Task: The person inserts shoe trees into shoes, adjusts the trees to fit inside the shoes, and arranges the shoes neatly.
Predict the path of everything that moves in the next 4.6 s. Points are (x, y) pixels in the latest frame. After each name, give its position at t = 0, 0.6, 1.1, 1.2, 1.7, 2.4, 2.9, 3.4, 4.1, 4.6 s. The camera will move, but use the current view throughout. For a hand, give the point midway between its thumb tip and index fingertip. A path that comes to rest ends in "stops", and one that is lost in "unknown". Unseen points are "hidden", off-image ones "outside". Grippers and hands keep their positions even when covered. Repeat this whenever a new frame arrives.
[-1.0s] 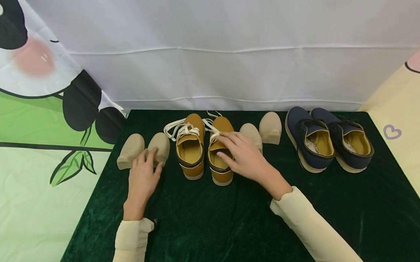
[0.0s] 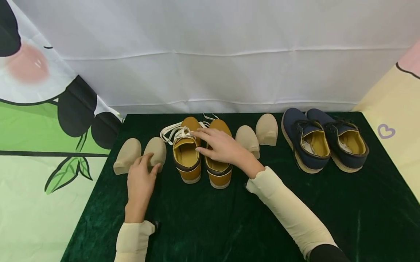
beige shoe tree: (155, 153) (156, 153) (152, 156) (151, 157) (156, 162) (160, 164) (162, 168) (167, 168) (177, 167) (183, 161)
left hand: (150, 159) (149, 158) (141, 162) (140, 163) (145, 168) (149, 170) (150, 172) (156, 172) (168, 166) (176, 158)

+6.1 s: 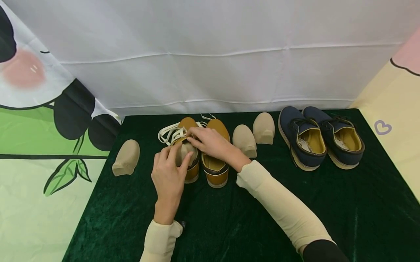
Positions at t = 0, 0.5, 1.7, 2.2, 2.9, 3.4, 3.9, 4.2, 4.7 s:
left hand: (181, 148) (179, 151) (178, 149) (174, 152) (173, 153) (173, 154) (174, 152) (173, 144) (178, 142)

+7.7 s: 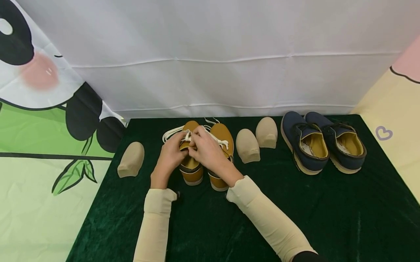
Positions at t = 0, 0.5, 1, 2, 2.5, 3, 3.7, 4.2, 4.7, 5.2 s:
left hand: (184, 142) (185, 141) (185, 143) (183, 143) (176, 148) (163, 149) (141, 150) (133, 154) (128, 158) (125, 162)
right hand: (185, 147) (185, 148) (186, 146) (187, 148) (193, 150) (200, 154) (210, 155) (212, 155) (215, 155) (216, 154)

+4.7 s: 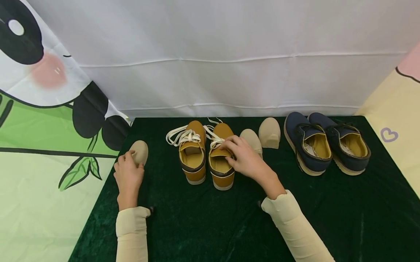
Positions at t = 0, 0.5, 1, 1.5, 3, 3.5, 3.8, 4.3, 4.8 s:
beige shoe tree: (137, 155) (137, 155) (138, 154) (143, 150) (170, 158) (183, 162) (187, 166) (199, 169) (212, 172)
left hand: (132, 156) (129, 160) (129, 159) (134, 155) (161, 163) (172, 168) (175, 170) (188, 173) (204, 175)

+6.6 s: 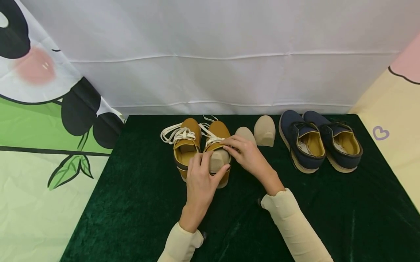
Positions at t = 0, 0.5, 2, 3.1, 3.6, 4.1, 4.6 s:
left hand: (216, 159) (215, 159) (215, 153) (214, 156) (213, 156) (210, 152) (212, 151)

